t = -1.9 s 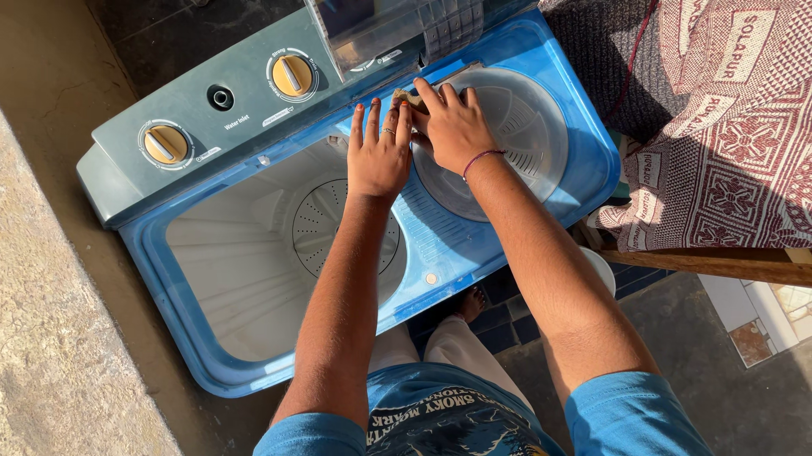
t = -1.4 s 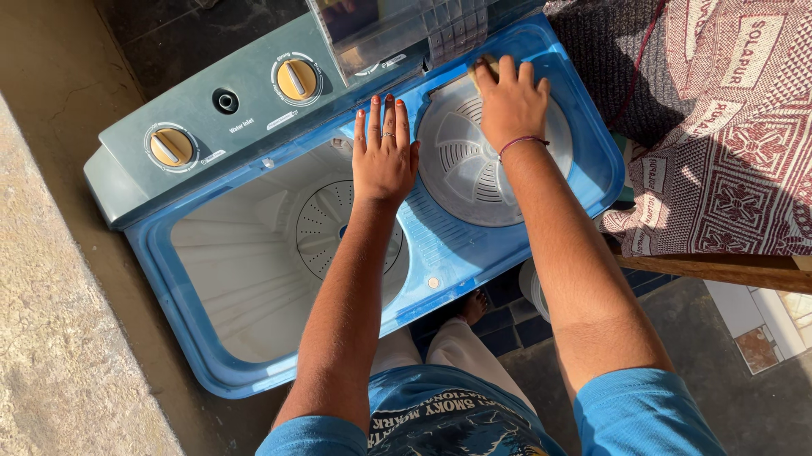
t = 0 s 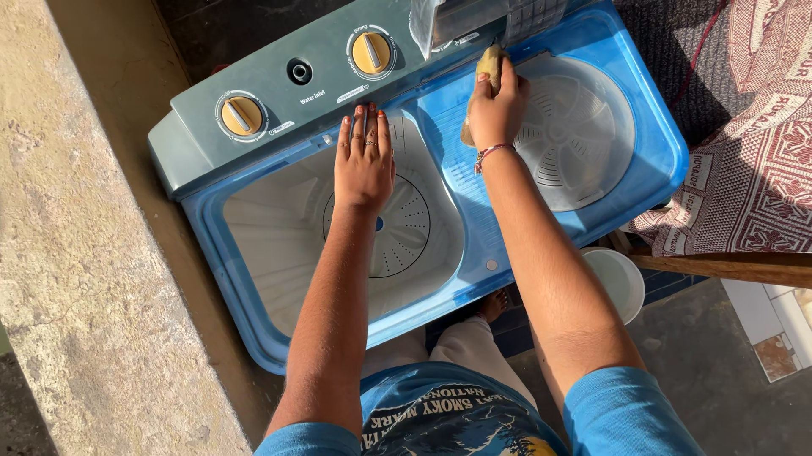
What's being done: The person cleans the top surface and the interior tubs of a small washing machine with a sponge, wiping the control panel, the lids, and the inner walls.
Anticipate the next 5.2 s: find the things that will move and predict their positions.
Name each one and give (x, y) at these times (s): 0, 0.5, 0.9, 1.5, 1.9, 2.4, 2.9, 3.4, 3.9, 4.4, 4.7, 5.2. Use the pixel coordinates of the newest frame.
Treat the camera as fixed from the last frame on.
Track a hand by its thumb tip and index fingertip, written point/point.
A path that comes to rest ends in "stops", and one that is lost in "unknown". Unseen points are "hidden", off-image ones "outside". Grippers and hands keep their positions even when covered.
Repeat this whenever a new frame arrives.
yellow-brown sponge: (486, 71) (412, 89) (339, 125) (236, 175) (180, 192) (206, 185) (159, 204) (267, 143) (227, 89) (235, 34) (283, 39) (313, 77)
left hand: (390, 149)/(378, 112) (372, 161)/(364, 124) (345, 166)/(330, 131) (256, 203)/(226, 174) (240, 231)/(201, 205) (266, 224)/(221, 203) (279, 227)/(246, 214) (273, 202)/(248, 175) (271, 150)/(229, 116) (274, 138)/(246, 92) (287, 131)/(255, 84) (316, 135)/(292, 93)
right hand: (480, 75)/(502, 51) (403, 86)/(415, 75) (332, 122)/(341, 115) (226, 178)/(235, 167) (210, 204)/(176, 197) (212, 196)/(221, 196) (158, 225)/(153, 222) (282, 150)/(273, 152) (249, 118)/(211, 92) (259, 39)/(233, 17) (297, 66)/(284, 30) (319, 105)/(319, 80)

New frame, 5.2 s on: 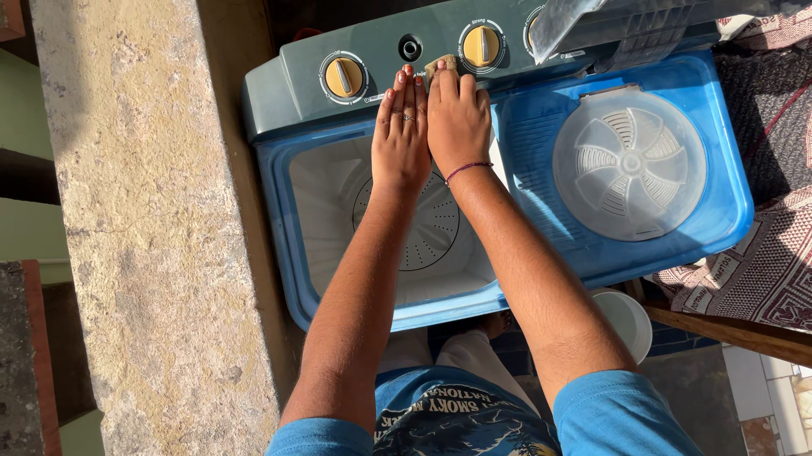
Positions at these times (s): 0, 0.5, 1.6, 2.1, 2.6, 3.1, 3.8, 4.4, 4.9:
yellow-brown sponge: (439, 67) (461, 75) (433, 4) (495, 28) (463, 68) (463, 41) (366, 34) (285, 115) (235, 69)
left hand: (421, 121)/(415, 76) (427, 138)/(426, 91) (439, 82)/(419, 27) (462, 80)/(441, 25) (443, 55)/(410, 7) (452, 96)/(440, 46) (365, 135)/(326, 90) (298, 173)/(256, 139) (292, 177)/(252, 138)
right hand: (436, 94)/(443, 71) (465, 96)/(467, 65) (453, 6)/outside (493, 49)/(505, 34) (470, 73)/(471, 57) (456, 75)/(458, 44) (361, 61)/(362, 42) (298, 143)/(281, 116) (253, 98)/(235, 70)

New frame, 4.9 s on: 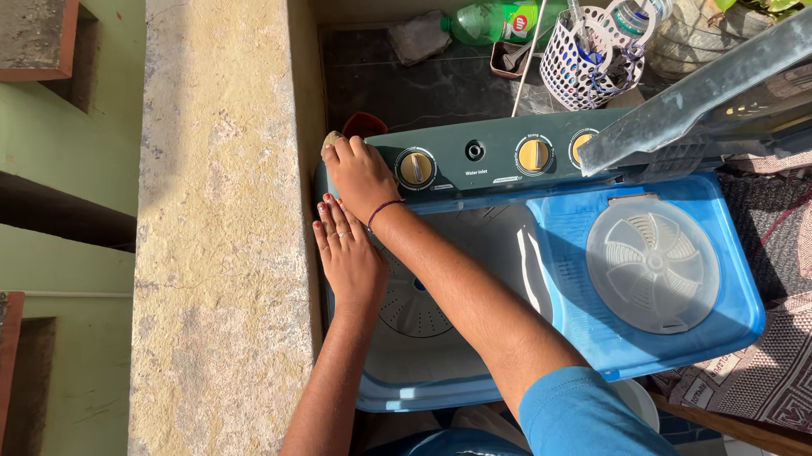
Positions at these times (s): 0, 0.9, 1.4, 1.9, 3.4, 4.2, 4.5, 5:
yellow-brown sponge: (334, 143) (375, 155) (491, 193) (587, 212) (624, 215) (620, 211) (619, 209) (621, 203)
left hand: (362, 238)/(337, 201) (381, 219)/(352, 187) (456, 238)/(451, 194) (542, 266)/(528, 215) (598, 307)/(587, 223) (602, 303)/(591, 220) (591, 301)/(586, 221) (591, 294)/(591, 217)
right hand: (343, 167)/(334, 144) (375, 184)/(375, 157) (499, 222)/(492, 201) (577, 228)/(582, 210) (632, 235)/(621, 220) (650, 219)/(647, 212) (632, 218)/(620, 212) (621, 219)/(612, 210)

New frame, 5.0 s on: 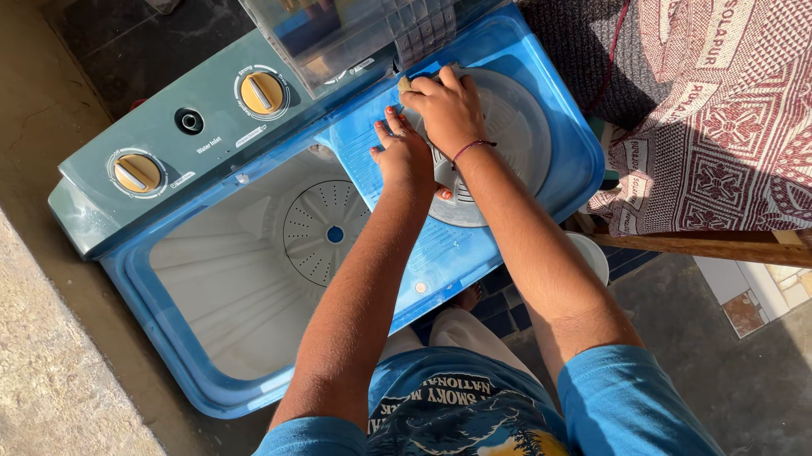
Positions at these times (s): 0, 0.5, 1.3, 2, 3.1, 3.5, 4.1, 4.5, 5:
yellow-brown sponge: (409, 86) (487, 42) (465, 43) (516, 21) (542, 156) (535, 185) (482, 115) (469, 90) (379, 114)
left hand: (440, 194)/(399, 115) (434, 207)/(392, 122) (503, 146)/(469, 63) (513, 137)/(476, 63) (484, 232)/(488, 199) (511, 227)/(503, 210) (507, 221)/(493, 219) (505, 224)/(493, 221) (504, 235)/(499, 220)
right hand: (417, 104)/(406, 99) (491, 56)/(486, 50) (468, 59)/(469, 58) (518, 50)/(504, 27) (543, 177)/(537, 172) (551, 190)/(539, 189) (487, 139)/(473, 133) (472, 107)/(456, 101) (388, 136)/(375, 133)

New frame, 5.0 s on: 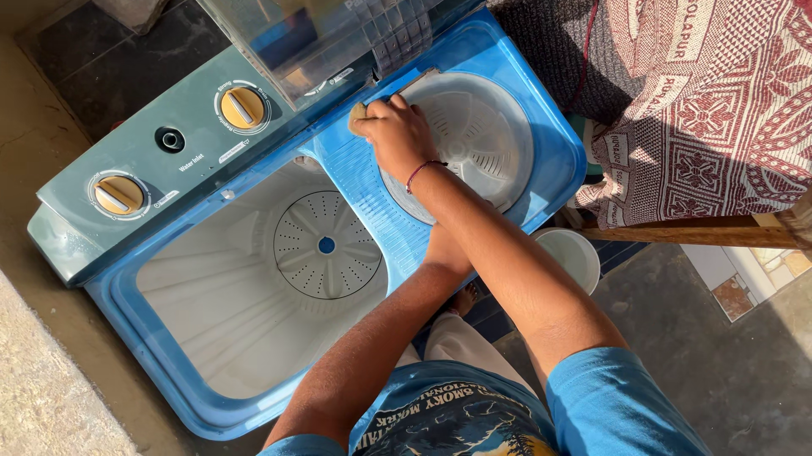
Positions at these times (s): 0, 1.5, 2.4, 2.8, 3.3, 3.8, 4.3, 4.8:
yellow-brown sponge: (359, 118) (370, 109) (339, 194) (363, 198) (357, 218) (367, 133) (344, 115) (446, 85)
left hand: (489, 232)/(484, 218) (368, 229)/(316, 151) (361, 241)/(302, 163) (360, 246)/(303, 172) (375, 245)/(330, 167) (364, 205)/(344, 162) (377, 197)/(327, 125) (380, 198)/(330, 127)
right hand: (369, 139)/(356, 137) (366, 139)/(356, 122) (360, 200)/(347, 198) (380, 198)/(366, 199) (379, 215)/(370, 216) (392, 147)/(366, 136) (362, 133)/(347, 124) (448, 112)/(436, 96)

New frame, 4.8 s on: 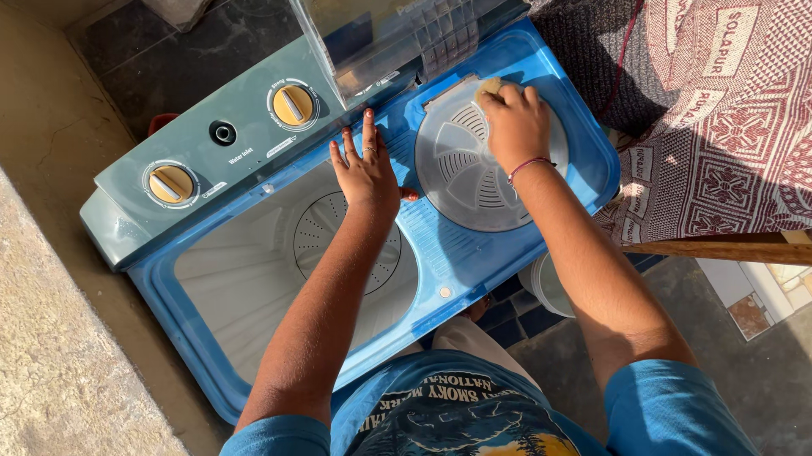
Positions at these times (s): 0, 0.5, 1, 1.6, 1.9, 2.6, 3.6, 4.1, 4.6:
yellow-brown sponge: (490, 90) (383, 198) (355, 261) (390, 338) (405, 343) (442, 354) (446, 163) (486, 217) (451, 144)
left hand: (420, 200)/(373, 129) (373, 233)/(354, 190) (352, 326)/(317, 300) (328, 336)/(317, 299) (336, 342)/(321, 302) (329, 343)/(313, 301) (371, 302)/(354, 267) (372, 248)/(351, 217) (365, 269)/(351, 234)
right hand: (490, 116)/(478, 100) (397, 218)/(381, 203) (346, 257)/(328, 241) (375, 348)/(364, 340) (408, 355)/(412, 351) (444, 356)/(429, 363) (446, 204)/(440, 199) (482, 255)/(484, 245) (448, 186)/(431, 172)

